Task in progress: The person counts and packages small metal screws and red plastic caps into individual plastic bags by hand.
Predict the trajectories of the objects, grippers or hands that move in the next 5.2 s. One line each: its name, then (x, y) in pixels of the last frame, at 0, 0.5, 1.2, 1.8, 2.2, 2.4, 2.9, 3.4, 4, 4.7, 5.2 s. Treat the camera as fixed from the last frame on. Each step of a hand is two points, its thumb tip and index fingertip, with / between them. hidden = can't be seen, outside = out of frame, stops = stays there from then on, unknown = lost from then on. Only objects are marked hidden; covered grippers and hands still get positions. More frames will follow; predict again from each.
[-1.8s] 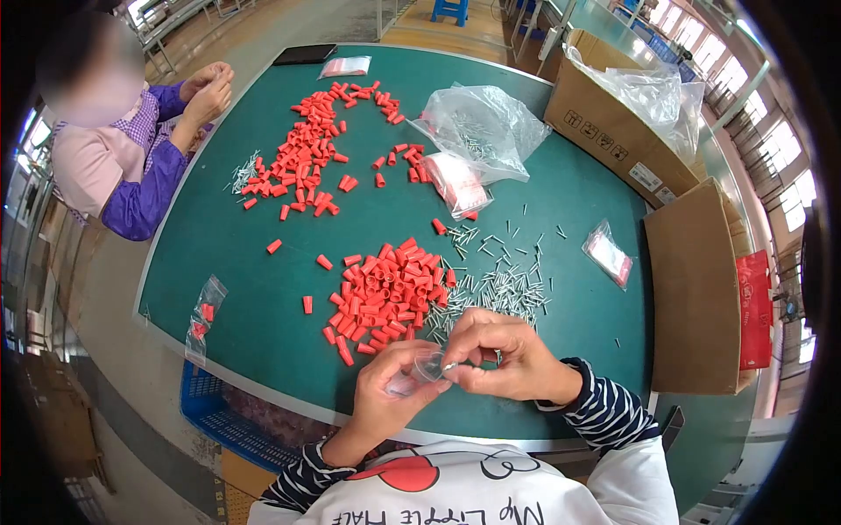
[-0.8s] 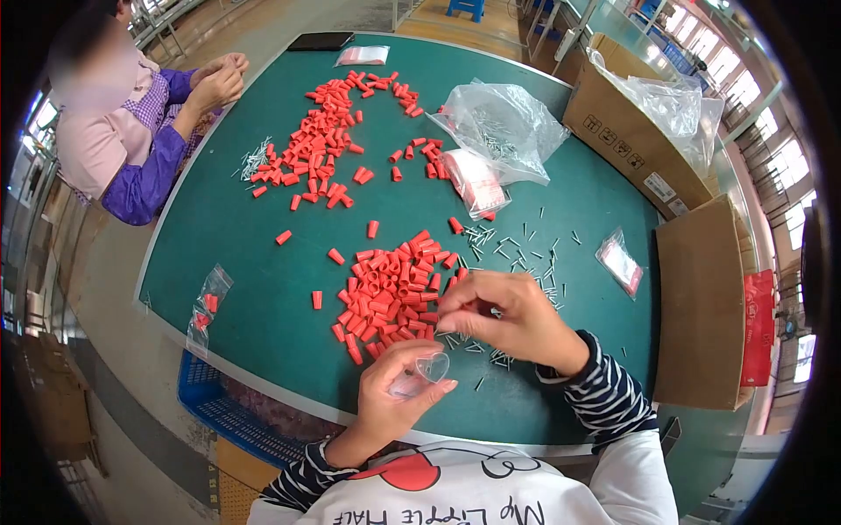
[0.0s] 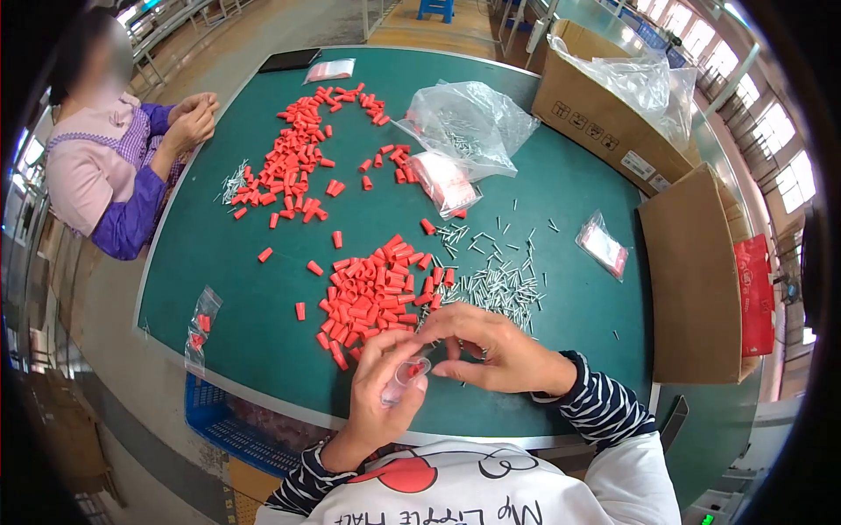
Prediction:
small clear zip bag: (414, 371) (426, 367) (429, 365) (425, 370) (385, 404) (249, 429) hidden hidden hidden hidden hidden
small clear zip bag: hidden hidden hidden hidden hidden hidden hidden hidden (434, 343) (422, 361) (412, 367)
bunch of empty zip bags: (392, 390) (379, 382) (382, 385) (371, 396) (324, 436) (215, 468) (317, 423) (402, 375) (378, 372) (363, 381) (378, 389)
red plastic caps: (413, 371) (427, 372) (436, 374) (406, 392) (385, 404) (251, 427) hidden hidden hidden hidden hidden
left hand: (423, 378)/(417, 342) (419, 368)/(409, 330) (420, 373)/(415, 360) (414, 377)/(407, 371) (376, 408)/(364, 403) (237, 433)/(233, 427) (338, 403)/(358, 369) (402, 350)/(415, 333) (380, 333)/(392, 318) (421, 375)/(402, 369) (440, 394)/(396, 388)
right hand: (444, 372)/(424, 342) (443, 356)/(445, 331) (444, 367)/(435, 342) (448, 373)/(445, 365) (412, 410)/(406, 403) (413, 391)/(406, 386) (382, 413)/(366, 395) (425, 369)/(420, 346) (441, 335)/(436, 329) (450, 367)/(432, 337) (446, 378)/(433, 367)

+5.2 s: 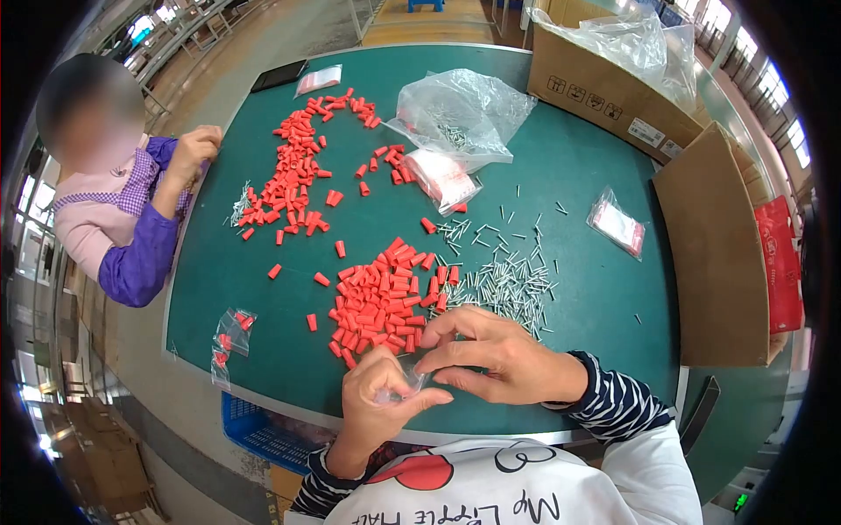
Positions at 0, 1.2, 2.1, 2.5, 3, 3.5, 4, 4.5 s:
small clear zip bag: (414, 373) (433, 371) (436, 388) (428, 383) (429, 381) (429, 380) (427, 382) (421, 379)
bunch of empty zip bags: (385, 395) (387, 387) (407, 402) (399, 397) stops
small metal screws: hidden hidden hidden hidden (474, 332) (445, 365) hidden hidden
left hand: (448, 397)/(402, 393) (442, 400)/(422, 382) (455, 407)/(445, 377) (449, 402)/(437, 371) (447, 399)/(436, 368) (449, 395)/(433, 364) stops
right hand: (448, 383)/(431, 373) (472, 390)/(457, 377) (487, 342)/(473, 328) (474, 319)/(472, 309) (471, 339)/(477, 338) (444, 379)/(437, 367) (461, 316)/(443, 304) (440, 318)/(425, 306)

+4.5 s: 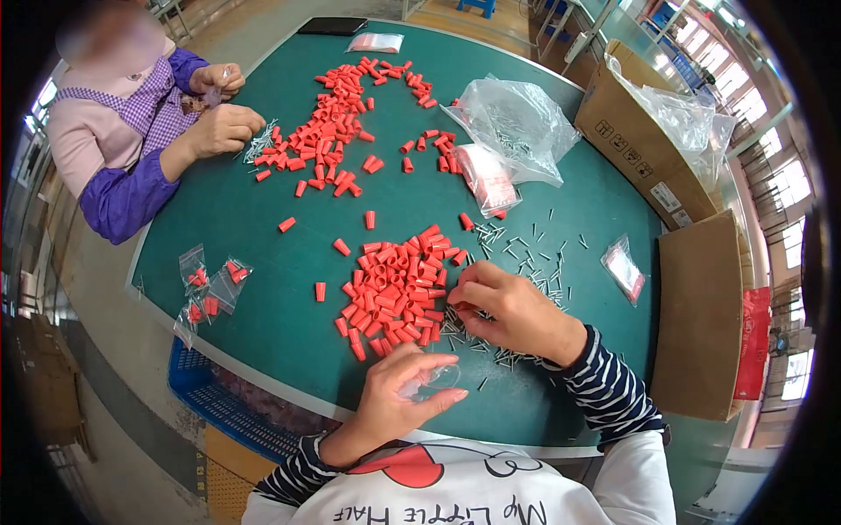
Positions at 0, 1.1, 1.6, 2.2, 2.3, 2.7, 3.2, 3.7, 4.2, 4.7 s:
small clear zip bag: (440, 377) (438, 373) (443, 377) (434, 379) (441, 378) (442, 383) (446, 387) (453, 386) (476, 365) (475, 366)
bunch of empty zip bags: (413, 386) (407, 385) (413, 386) (405, 382) (404, 386) (369, 395) (399, 394) (410, 381) (405, 372) (405, 377)
red plastic caps: (459, 303) (441, 367) (440, 371) (439, 377) (441, 376) (446, 375) (455, 375) (464, 375) (474, 374) (476, 372)
left hand: (460, 394)/(454, 360) (460, 392)/(448, 355) (459, 390)/(450, 355) (461, 394)/(439, 360) (461, 395)/(442, 360) (411, 393)/(409, 372) (427, 383)/(422, 379) (446, 374)/(443, 358) (450, 366)/(454, 351) (453, 370)/(450, 360)
right hand: (470, 318)/(458, 303) (488, 375)/(477, 360) (483, 393)/(470, 379) (466, 386)/(461, 366) (471, 380)/(469, 365) (478, 396)/(464, 378) (459, 387)/(455, 367) (471, 391)/(475, 375) (494, 368)/(495, 362) (494, 371)/(490, 364)

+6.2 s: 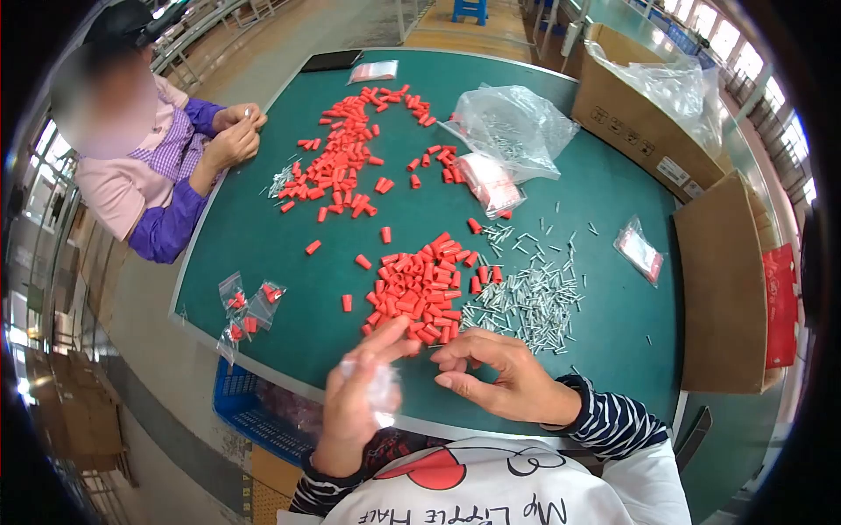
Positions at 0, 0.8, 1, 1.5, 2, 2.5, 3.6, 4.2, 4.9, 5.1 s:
small clear zip bag: hidden hidden hidden (479, 334) (476, 350) (466, 351) (461, 325) (478, 350) (481, 390) (460, 375)
bunch of empty zip bags: (377, 390) (461, 378) (459, 378) (413, 365) (422, 366) (432, 372) (424, 369) (450, 391) (456, 403) (427, 392)
left hand: (366, 350)/(393, 323) (464, 346)/(477, 324) (471, 350)/(484, 328) (437, 336)/(438, 310) (471, 362)/(465, 350) (481, 370)/(449, 367) (469, 357)/(464, 351) (473, 370)/(469, 366) (485, 404)/(491, 367) (467, 388)/(464, 354)
right hand: (445, 381)/(440, 364) (482, 354)/(481, 346) (482, 361)/(489, 354) (494, 335)/(497, 332) (490, 354)/(486, 326) (489, 355)/(485, 338) (490, 352)/(495, 342) (497, 383)/(490, 359) (502, 422)/(478, 394) (501, 392)/(490, 356)

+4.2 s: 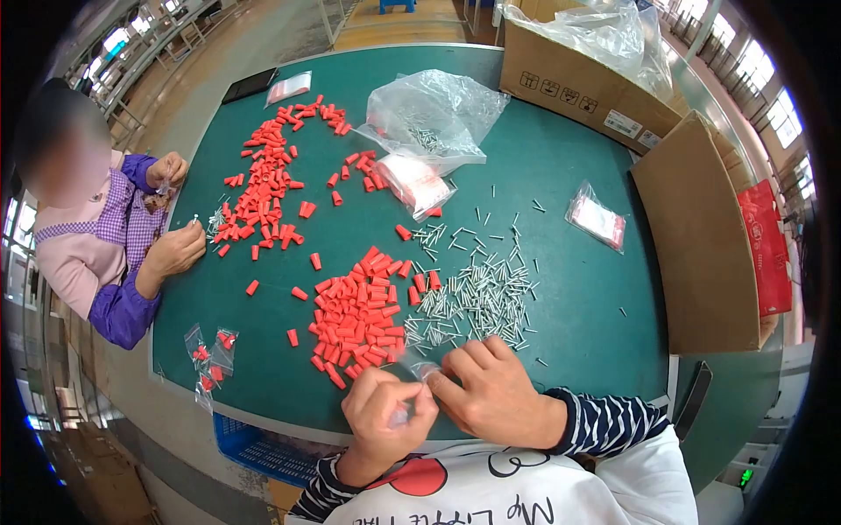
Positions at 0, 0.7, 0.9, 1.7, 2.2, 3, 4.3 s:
small clear zip bag: (420, 369) (438, 406) (414, 396) (412, 388) (409, 383) (393, 395) (398, 400)
bunch of empty zip bags: (399, 415) (410, 424) (378, 418) (376, 407) (371, 404) (353, 416) (364, 412)
small metal screws: hidden hidden hidden (434, 344) (418, 361) hidden hidden
red plastic caps: hidden hidden hidden hidden hidden (385, 333) (397, 399)
left hand: (421, 388)/(413, 388) (443, 418)/(438, 384) (420, 406)/(406, 375) (416, 400)/(398, 369) (414, 398)/(396, 367) (395, 409)/(374, 380) (410, 406)/(376, 393)
right hand: (448, 398)/(436, 376) (466, 433)/(433, 410) (450, 409)/(427, 378) (440, 350)/(435, 344) (417, 371)/(408, 366) (396, 353)/(386, 341) (407, 409)/(393, 395)

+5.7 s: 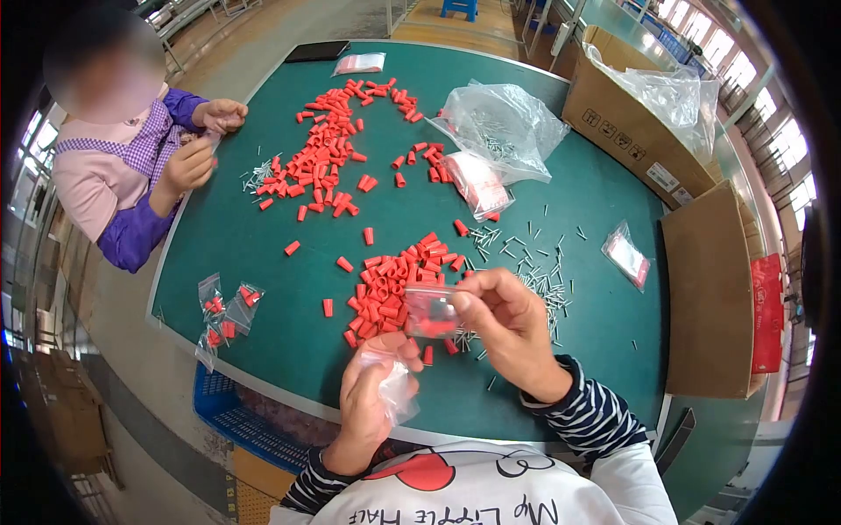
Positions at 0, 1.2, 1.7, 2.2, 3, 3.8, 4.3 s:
small clear zip bag: (432, 311) (190, 325) stops
small clear zip bag: hidden (429, 355) (440, 357) (443, 358) (421, 353) (460, 342) (478, 359)
bunch of empty zip bags: (390, 385) (402, 377) (409, 382) (386, 371) (387, 382) (420, 395) (446, 378)
red plastic caps: (436, 325) (194, 326) stops
left hand: (386, 358)/(398, 337) (407, 353)/(409, 333) (415, 347)/(420, 335) (426, 359)/(427, 336) (447, 380)/(413, 376) (452, 381)/(455, 362) (453, 368)/(460, 352)
right hand: (461, 300)/(456, 294) (444, 358)/(444, 349) (451, 358)/(456, 353) (455, 350)/(457, 346) (467, 369)/(464, 353) (469, 385)/(473, 379) (497, 369)/(498, 348)

